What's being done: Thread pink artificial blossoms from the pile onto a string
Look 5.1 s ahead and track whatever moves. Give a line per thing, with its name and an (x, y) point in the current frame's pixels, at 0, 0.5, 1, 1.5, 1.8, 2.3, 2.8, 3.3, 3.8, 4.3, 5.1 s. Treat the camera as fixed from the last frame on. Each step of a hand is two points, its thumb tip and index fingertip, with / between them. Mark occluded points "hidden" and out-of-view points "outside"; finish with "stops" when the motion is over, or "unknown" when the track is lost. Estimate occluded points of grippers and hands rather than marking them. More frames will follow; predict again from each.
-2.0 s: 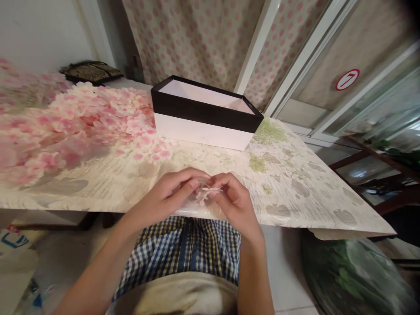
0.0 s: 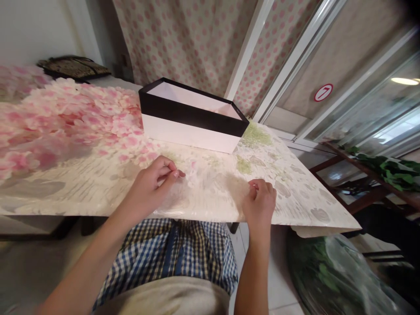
pink artificial blossom: hidden hidden hidden hidden hidden hidden hidden (147, 155) (147, 149) (191, 233) (185, 276)
left hand: (179, 172)/(174, 174) (179, 177)/(178, 179) (182, 177)/(182, 180) (181, 182)/(184, 182) (180, 182)/(183, 182) (176, 178)/(185, 180) (163, 162)/(169, 162) (152, 161)/(153, 151) (152, 154)/(147, 143) (194, 232)/(192, 214) (192, 273)/(193, 232)
right hand: (256, 191)/(248, 185) (255, 190)/(248, 185) (256, 188)/(246, 184) (251, 188)/(245, 186) (250, 189)/(246, 184) (251, 189)/(246, 184) (249, 187)/(243, 186) (247, 187)/(241, 187) (245, 187)/(242, 185) (202, 235)/(192, 249) (192, 273)/(191, 292)

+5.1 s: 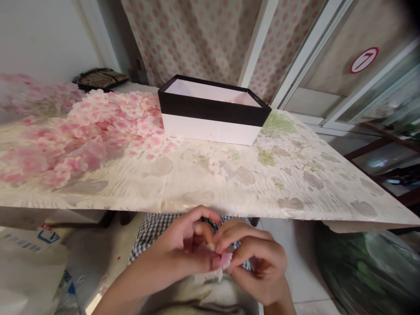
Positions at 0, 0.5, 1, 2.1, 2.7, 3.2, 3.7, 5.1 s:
pale pink blossom sprig: (215, 166) (215, 166) (215, 166) (215, 166) (215, 166) (215, 166) (220, 177) hidden
pink artificial blossom: (220, 262) (218, 260) (214, 260) (212, 238) (214, 237) (227, 236) (239, 233) (225, 294)
left hand: (227, 260)/(222, 223) (221, 257)/(220, 226) (220, 257)/(217, 228) (209, 233)/(203, 208) (208, 235)/(207, 207) (200, 223)/(210, 207) (214, 172)/(218, 177) (214, 278)/(223, 302)
right hand: (227, 260)/(230, 277) (225, 259)/(233, 272) (222, 256)/(231, 270) (217, 245)/(214, 253) (217, 245)/(219, 249) (226, 235)/(227, 237) (236, 234)/(238, 233) (221, 277)/(228, 305)

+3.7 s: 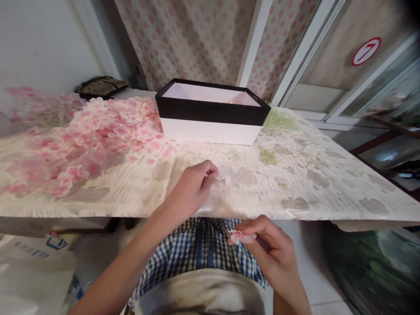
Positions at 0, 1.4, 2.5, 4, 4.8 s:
pink artificial blossom: (242, 237) (229, 302) hidden hidden hidden
pink artificial blossom: hidden hidden hidden (148, 141) (197, 176)
left hand: (214, 175)/(218, 180) (217, 284)/(227, 310) (152, 199)/(157, 203) (150, 134)/(148, 136) (199, 173)/(197, 181)
right hand: (239, 238)/(241, 237) (225, 284)/(232, 314) (265, 172)/(259, 172) (259, 172)/(255, 176) (267, 172)/(256, 169)

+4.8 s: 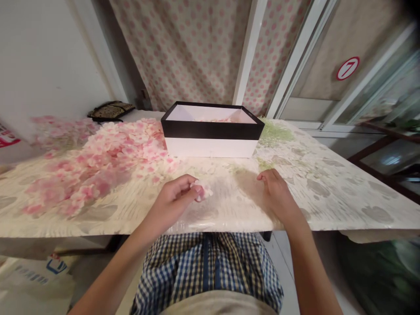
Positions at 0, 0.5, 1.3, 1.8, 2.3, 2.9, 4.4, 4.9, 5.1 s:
pink artificial blossom: (200, 191) (206, 191) (211, 197) (212, 203) (223, 203) (213, 202) (217, 208) stops
thin green stem: hidden hidden hidden hidden hidden hidden (194, 172) (202, 165) (209, 179)
left hand: (202, 189)/(201, 196) (209, 192)/(206, 191) (210, 198)/(213, 198) (213, 203)/(217, 204) (205, 195)/(211, 195) (210, 203)/(212, 190) (192, 173)/(191, 178) (202, 171)/(203, 171) (212, 182)/(213, 184)
right hand: (267, 184)/(257, 181) (269, 180)/(262, 182) (224, 204)/(218, 207) (217, 205)/(218, 207) (221, 203)/(225, 202) (221, 208)/(219, 210) (226, 208)/(219, 209) stops

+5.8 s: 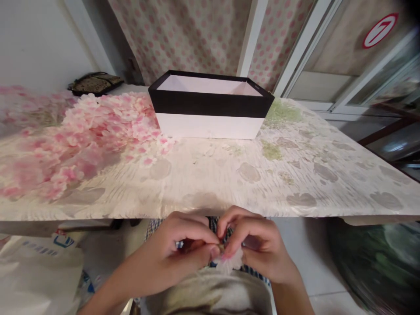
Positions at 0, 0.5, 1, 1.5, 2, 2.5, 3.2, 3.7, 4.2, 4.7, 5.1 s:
pink artificial blossom: (229, 260) (229, 273) (231, 282) (239, 271) (250, 275) (242, 180) (232, 180) stops
thin green stem: (220, 248) (222, 265) (225, 272) (225, 260) (225, 255) (229, 175) (218, 177) stops
left hand: (217, 248)/(218, 265) (216, 265)/(217, 284) (217, 277)/(220, 299) (219, 264)/(229, 262) (211, 244)/(221, 246) (193, 168)/(200, 165) (166, 160)/(167, 154) (166, 162)/(167, 154) (167, 163)/(169, 157) (164, 141)/(168, 141) (166, 143)/(166, 146)
right hand: (223, 255)/(225, 263) (224, 269)/(228, 280) (227, 268)/(235, 291) (234, 258)/(237, 281) (248, 273)/(249, 282) (242, 180)/(243, 180) (294, 174)/(290, 161) (273, 172)/(266, 170) (278, 172)/(266, 168) (262, 170)/(255, 160) (256, 171)/(251, 171)

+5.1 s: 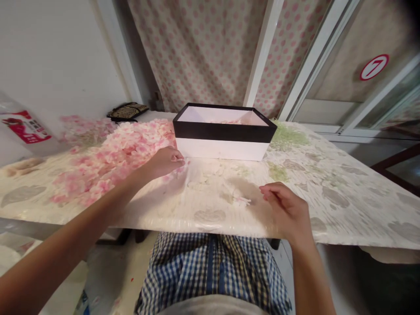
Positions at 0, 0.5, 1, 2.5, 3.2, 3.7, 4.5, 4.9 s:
pink artificial blossom: hidden (165, 177) (165, 177) (232, 217) (227, 225) (240, 242) (243, 247) (260, 234)
left hand: (184, 161)/(183, 164) (164, 165)/(163, 164) (166, 175)/(163, 177) (232, 212)/(233, 213) (217, 219)/(230, 233) (224, 240)/(237, 220) (230, 245)/(241, 225) (220, 199)/(226, 200)
right hand: (264, 191)/(260, 190) (261, 196)/(260, 194) (258, 197)/(259, 196) (236, 231)/(241, 236) (254, 244)/(258, 245) (239, 249)/(242, 258) (243, 249)/(245, 255) (261, 236)/(259, 237)

